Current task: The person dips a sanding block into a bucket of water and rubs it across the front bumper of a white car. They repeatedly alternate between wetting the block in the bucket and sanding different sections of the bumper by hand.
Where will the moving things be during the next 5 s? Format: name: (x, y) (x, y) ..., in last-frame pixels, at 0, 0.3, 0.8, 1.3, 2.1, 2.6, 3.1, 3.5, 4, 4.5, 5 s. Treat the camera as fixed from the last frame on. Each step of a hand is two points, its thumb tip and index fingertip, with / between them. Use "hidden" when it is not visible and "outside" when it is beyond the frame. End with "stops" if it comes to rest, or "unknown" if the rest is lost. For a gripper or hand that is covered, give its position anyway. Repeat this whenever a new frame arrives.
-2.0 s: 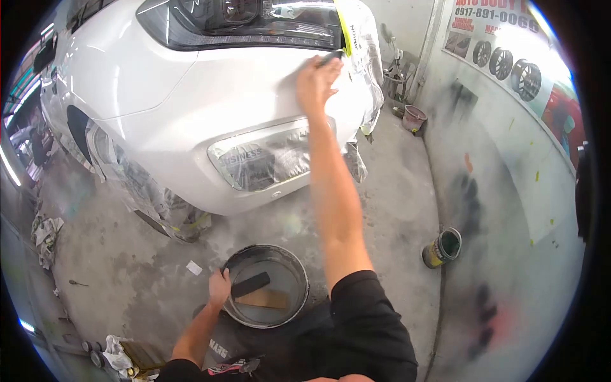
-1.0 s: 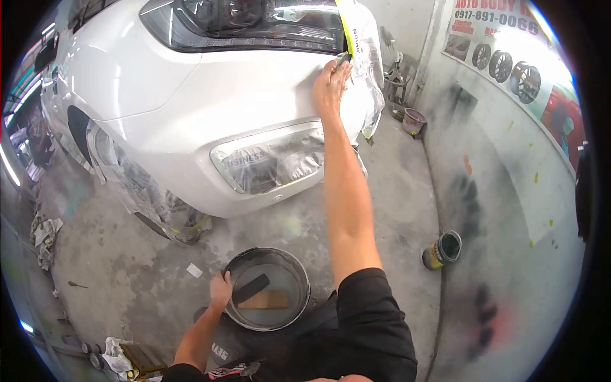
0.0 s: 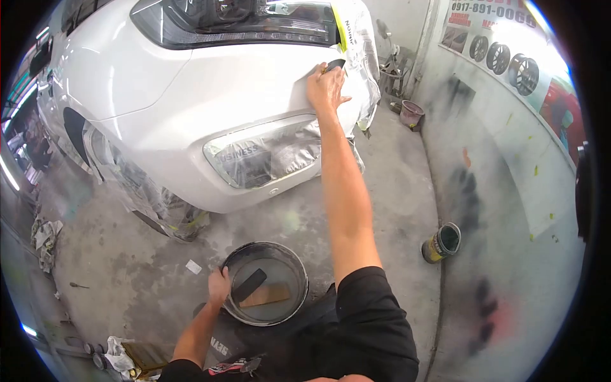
dark sanding block with sandpaper: (333, 67) (332, 67) (335, 65) (331, 66) (308, 65) (288, 64) (312, 59) (308, 58) (290, 57) (239, 71) (258, 71)
right hand: (323, 63)/(333, 69) (322, 68)/(337, 69) (320, 60)/(341, 66) (320, 63)/(333, 69) (293, 67)/(319, 62) (270, 74)/(302, 58) (294, 63)/(321, 59) (277, 67)/(310, 56) (272, 61)/(299, 56) (219, 82)/(258, 63) (241, 74)/(279, 71)

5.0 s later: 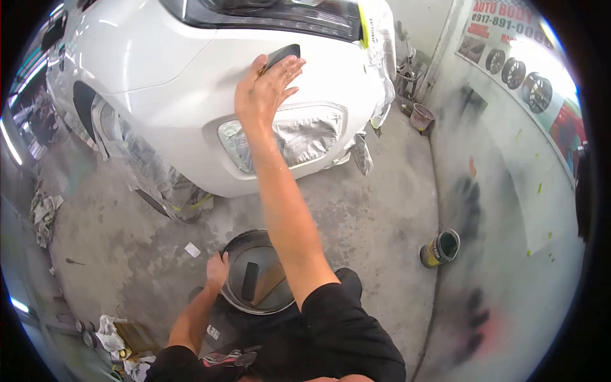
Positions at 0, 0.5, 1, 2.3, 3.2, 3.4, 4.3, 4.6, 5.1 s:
dark sanding block with sandpaper: (282, 57) (353, 59) (350, 66) (322, 53) (294, 49) (287, 52) (355, 49) (342, 50) (359, 58)
right hand: (265, 58)/(301, 60) (342, 55)/(355, 63) (342, 63)/(358, 66) (308, 58)/(331, 52) (277, 52)/(311, 45) (271, 57)/(301, 38) (337, 38)/(339, 51) (332, 45)/(345, 51) (350, 59)/(353, 63)

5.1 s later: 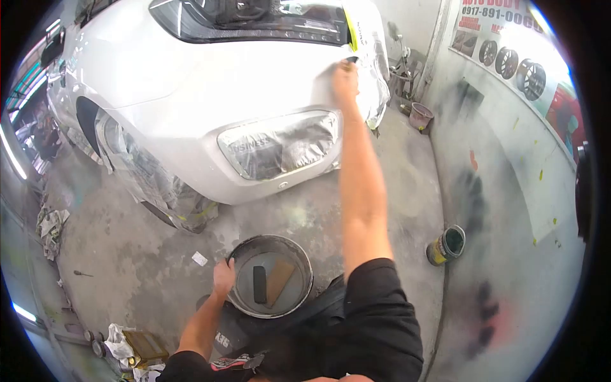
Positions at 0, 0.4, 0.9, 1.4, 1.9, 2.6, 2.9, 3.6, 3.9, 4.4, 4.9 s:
dark sanding block with sandpaper: (349, 61) (322, 69) (268, 75) (298, 162) hidden hidden hidden (274, 88) (329, 77) (305, 85) (282, 83)
right hand: (341, 62)/(344, 66) (305, 71)/(331, 69) (254, 79)/(286, 72) (303, 171)/(301, 152) (256, 284)/(257, 274) (252, 282)/(252, 276) (253, 261)/(253, 261) (246, 90)/(280, 77) (312, 64)/(335, 69) (292, 77)/(321, 73) (257, 89)/(291, 72)

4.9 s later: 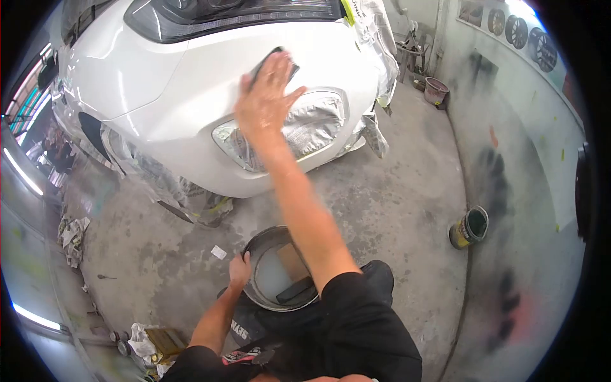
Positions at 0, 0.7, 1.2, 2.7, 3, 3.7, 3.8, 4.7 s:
dark sanding block with sandpaper: (272, 68) (309, 44) (236, 62) (302, 48) (320, 44) (320, 42) (336, 33) (346, 51)
right hand: (245, 78)/(279, 55) (284, 38)/(316, 32) (204, 87)/(229, 49) (284, 49)/(315, 36) (309, 42)/(334, 35) (306, 41)/(332, 30) (320, 37)/(343, 30) (326, 40)/(346, 44)

